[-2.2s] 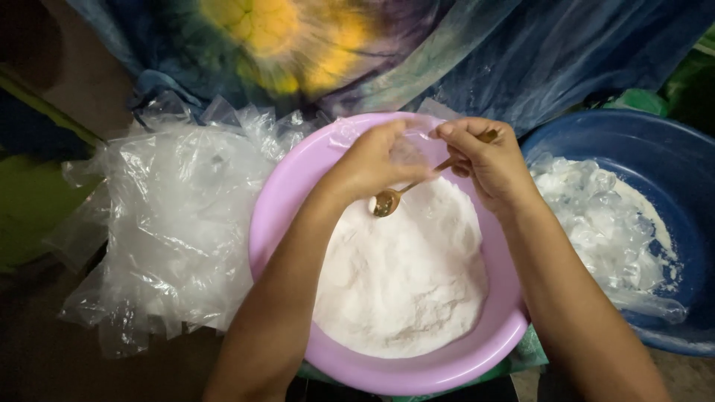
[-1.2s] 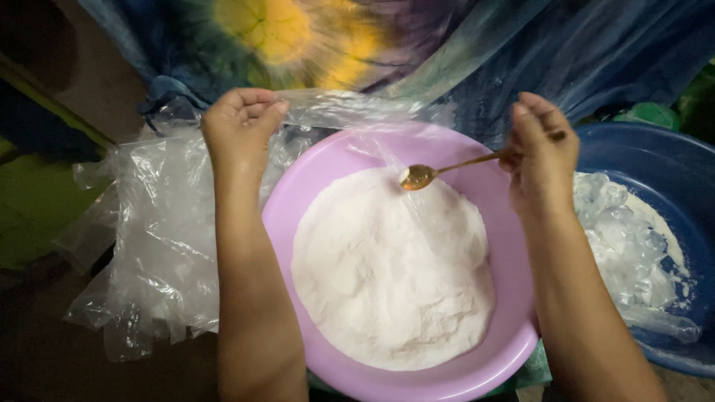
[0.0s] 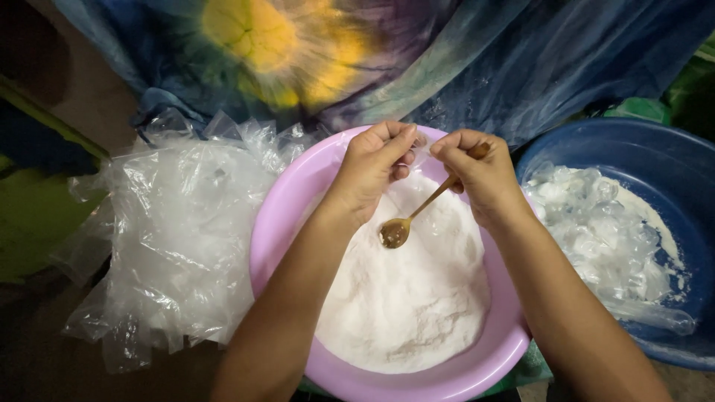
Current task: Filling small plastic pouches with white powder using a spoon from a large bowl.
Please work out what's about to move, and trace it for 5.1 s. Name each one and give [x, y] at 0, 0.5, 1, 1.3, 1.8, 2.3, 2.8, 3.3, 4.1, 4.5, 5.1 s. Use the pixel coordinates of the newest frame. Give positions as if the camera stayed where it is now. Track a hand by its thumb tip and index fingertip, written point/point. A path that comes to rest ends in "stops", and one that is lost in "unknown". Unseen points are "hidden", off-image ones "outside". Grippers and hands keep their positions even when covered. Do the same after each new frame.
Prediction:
gold long-handled spoon: [427, 202] [427, 200] [431, 201] [433, 200] [427, 201] [465, 156] [509, 147] [571, 180] [504, 163] [462, 168] [474, 172]
narrow clear plastic pouch: [413, 168] [415, 170] [414, 168] [413, 165] [391, 156] [388, 154] [404, 164] [321, 211] [414, 194] [414, 192] [409, 197]
left hand: [414, 129]/[418, 134] [409, 154]/[408, 143] [416, 151]/[416, 151] [418, 154]/[410, 133] [377, 132]/[374, 122] [370, 143]/[384, 130] [386, 158]/[401, 152] [316, 201]/[331, 195] [402, 177]/[416, 156] [400, 174]/[413, 150] [401, 173]/[412, 150]
right hand: [434, 152]/[432, 152] [430, 154]/[431, 151] [411, 152]/[412, 154] [431, 149]/[430, 154] [449, 141]/[439, 155] [552, 102]/[532, 111] [669, 101]/[628, 118] outside/[705, 147] [628, 117]/[596, 131] [504, 141]/[483, 153] [526, 134]/[529, 147]

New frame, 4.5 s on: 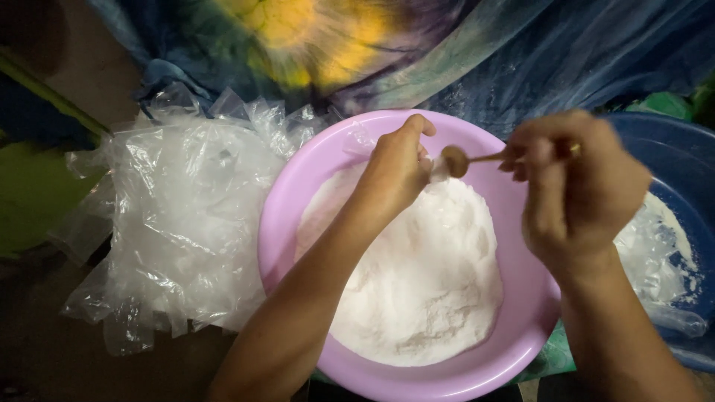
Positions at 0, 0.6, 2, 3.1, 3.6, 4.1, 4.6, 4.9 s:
gold long-handled spoon: [497, 156] [509, 162] [535, 175] hidden [476, 215] [512, 190] [463, 150] [458, 153]
narrow clear plastic pouch: [431, 181] [425, 186] [418, 185] [423, 188] [413, 184] [409, 196] stops
left hand: [418, 161]/[432, 137] [418, 160]/[430, 137] [400, 163]/[421, 164] [433, 167]/[439, 142] [396, 156]/[418, 138] [406, 178]/[423, 155] [411, 170]/[413, 150] [410, 174]/[410, 149]
right hand: [547, 128]/[521, 141] [572, 122]/[573, 137] [618, 141]/[609, 147] [440, 155]/[437, 146] [505, 160]/[495, 173] [592, 130]/[579, 139] [508, 104]/[501, 116] [509, 110]/[500, 117]

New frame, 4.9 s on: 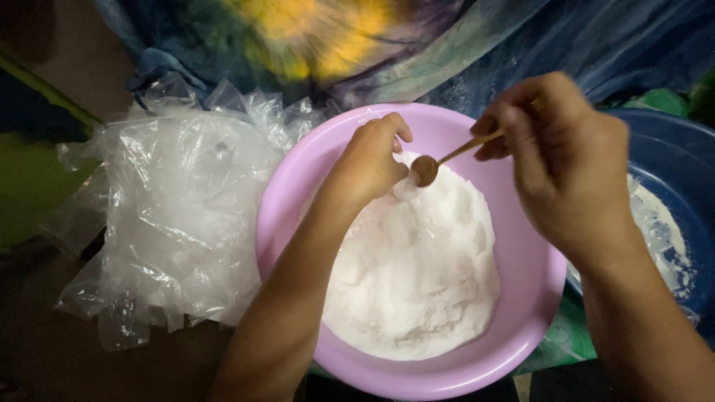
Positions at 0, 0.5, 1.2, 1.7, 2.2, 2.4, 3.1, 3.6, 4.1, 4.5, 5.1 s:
gold long-handled spoon: [464, 147] [490, 184] [442, 199] stops
narrow clear plastic pouch: [404, 192] [398, 186] [400, 187] [419, 187] [423, 196] [419, 203] [420, 203] [439, 172] [438, 136] [403, 153] [429, 162]
left hand: [410, 170]/[411, 144] [399, 161]/[415, 137] [388, 152]/[398, 119] [387, 150]/[398, 117] [391, 150]/[402, 118] [391, 150]/[404, 120] [421, 153]/[414, 109] [457, 198]/[465, 160] [426, 152]/[428, 175] [385, 139]/[379, 136] [431, 153]/[439, 146]
right hand: [514, 105]/[505, 112] [515, 127]/[511, 112] [420, 176]/[418, 166] [434, 169]/[434, 161] [433, 178]/[433, 169] [432, 185]/[430, 176] [435, 172]/[436, 165] [466, 136]/[473, 132] [485, 110]/[519, 65] [439, 173]/[436, 164] [454, 149]/[453, 154]

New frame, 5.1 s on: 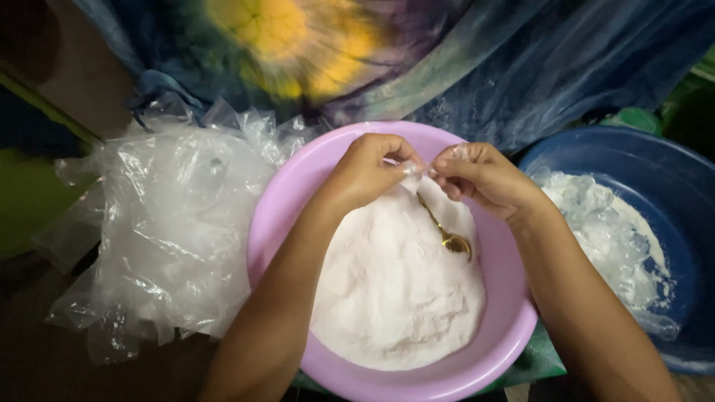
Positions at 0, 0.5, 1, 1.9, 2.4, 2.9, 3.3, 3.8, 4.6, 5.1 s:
gold long-handled spoon: [429, 210] [429, 210] [429, 210] [429, 210] [424, 209] [424, 195] [447, 191] [425, 213] [563, 123] [533, 121]
narrow clear plastic pouch: hidden hidden hidden [384, 181] [395, 177] [394, 173] [363, 151] [372, 159] [405, 160] [413, 163]
left hand: [415, 168]/[422, 161] [404, 160]/[412, 153] [410, 156]/[416, 154] [382, 165]/[372, 150] [389, 150]/[386, 146] [394, 135]/[388, 134] [376, 103]/[367, 94] [391, 140]/[389, 124] [423, 163]/[401, 147] [431, 169]/[418, 153]
right hand: [437, 164]/[436, 169] [428, 165]/[429, 152] [423, 173]/[427, 159] [531, 161]/[526, 133] [405, 162]/[409, 166] [412, 141]/[412, 143] [455, 151]/[449, 147] [439, 164]/[431, 172] [672, 100]/[669, 81] [667, 60]/[631, 66]

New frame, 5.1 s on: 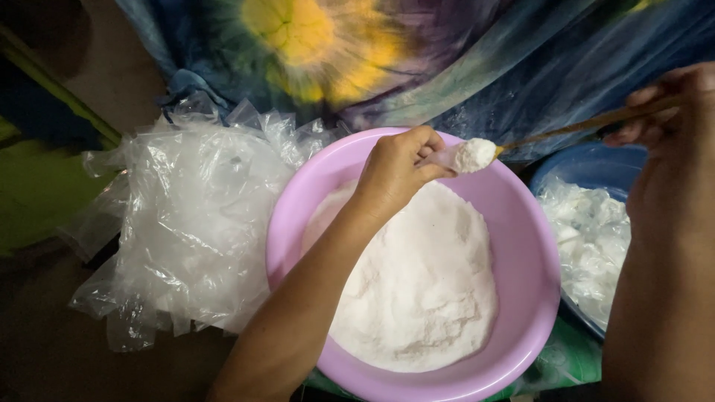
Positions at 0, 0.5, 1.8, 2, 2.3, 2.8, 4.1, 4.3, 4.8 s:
gold long-handled spoon: [564, 131] [546, 126] [506, 211] [477, 207] [461, 202] [462, 196] [451, 200] [460, 185] [461, 213]
narrow clear plastic pouch: [438, 168] [441, 174] [418, 193] [416, 196] [416, 199] [422, 192] [417, 188] [408, 188] [409, 184]
left hand: [456, 175]/[443, 158] [449, 178]/[448, 158] [439, 179]/[447, 159] [436, 181]/[447, 163] [437, 183]/[448, 165] [407, 154]/[417, 153] [419, 157]/[416, 163] [417, 154]/[415, 161] [413, 151]/[411, 149]
right hand: [701, 76]/[663, 81] [649, 79]/[630, 82] [516, 147]/[509, 140] [467, 161]/[462, 164] [455, 165]/[457, 170] [465, 153]/[467, 161] [462, 159]/[463, 163] [514, 137]/[497, 145] [473, 180]/[462, 184]

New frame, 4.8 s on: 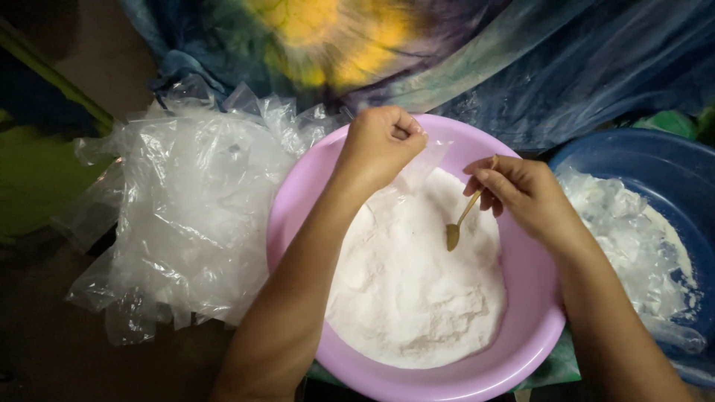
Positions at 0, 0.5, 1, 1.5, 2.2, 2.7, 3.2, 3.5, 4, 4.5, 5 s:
gold long-handled spoon: [470, 204] [538, 174] [533, 134] [532, 151] [475, 222] [482, 220] [491, 223] [449, 213] stops
narrow clear plastic pouch: [416, 173] [435, 180] [441, 180] [435, 183] [447, 182] [447, 179] [440, 185] [441, 187] [434, 199] [460, 176] [453, 176]
left hand: [420, 137]/[418, 136] [433, 156]/[432, 161] [443, 166]/[441, 169] [437, 162]/[437, 170] [438, 169]/[439, 167] [439, 171]/[437, 168] [454, 155]/[455, 151] [451, 160]/[451, 156] [469, 165]/[460, 154] [457, 195]/[453, 201] [432, 192]/[427, 193]
right hand: [483, 169]/[471, 173] [636, 121]/[616, 129] [609, 82]/[604, 93] [603, 126]/[577, 132] [470, 222]/[468, 220] [474, 222]/[468, 220] [484, 204]/[486, 197] [467, 182]/[483, 136] [455, 176]/[458, 178] [519, 139]/[519, 139] [514, 138]/[516, 139]

